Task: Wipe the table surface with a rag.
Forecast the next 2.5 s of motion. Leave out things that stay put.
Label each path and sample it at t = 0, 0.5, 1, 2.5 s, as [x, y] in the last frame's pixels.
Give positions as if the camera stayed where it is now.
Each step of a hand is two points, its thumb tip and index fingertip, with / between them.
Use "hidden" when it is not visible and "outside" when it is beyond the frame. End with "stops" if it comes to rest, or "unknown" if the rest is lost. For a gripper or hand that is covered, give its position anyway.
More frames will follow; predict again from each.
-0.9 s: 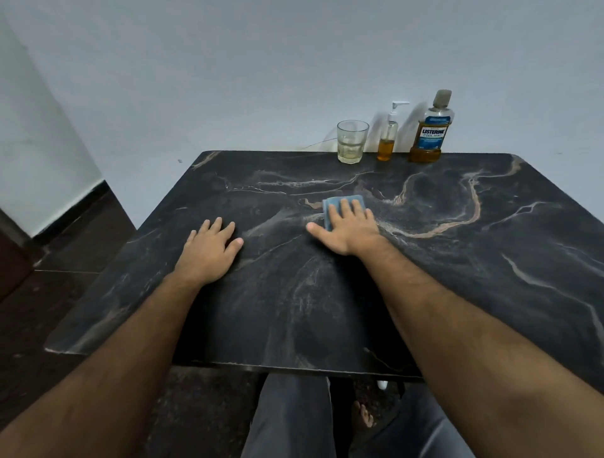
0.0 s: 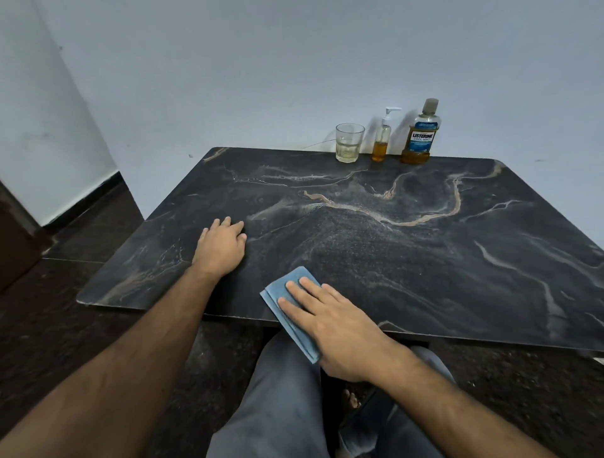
blue folded rag: [296, 309] [345, 297] [361, 234] [303, 154]
left hand: [241, 233]/[240, 224] [285, 241]/[286, 225] [323, 223]/[331, 226] [286, 152]/[284, 148]
right hand: [304, 342]/[277, 290] [358, 294]/[340, 295] [374, 231]/[375, 225] [323, 159]/[322, 156]

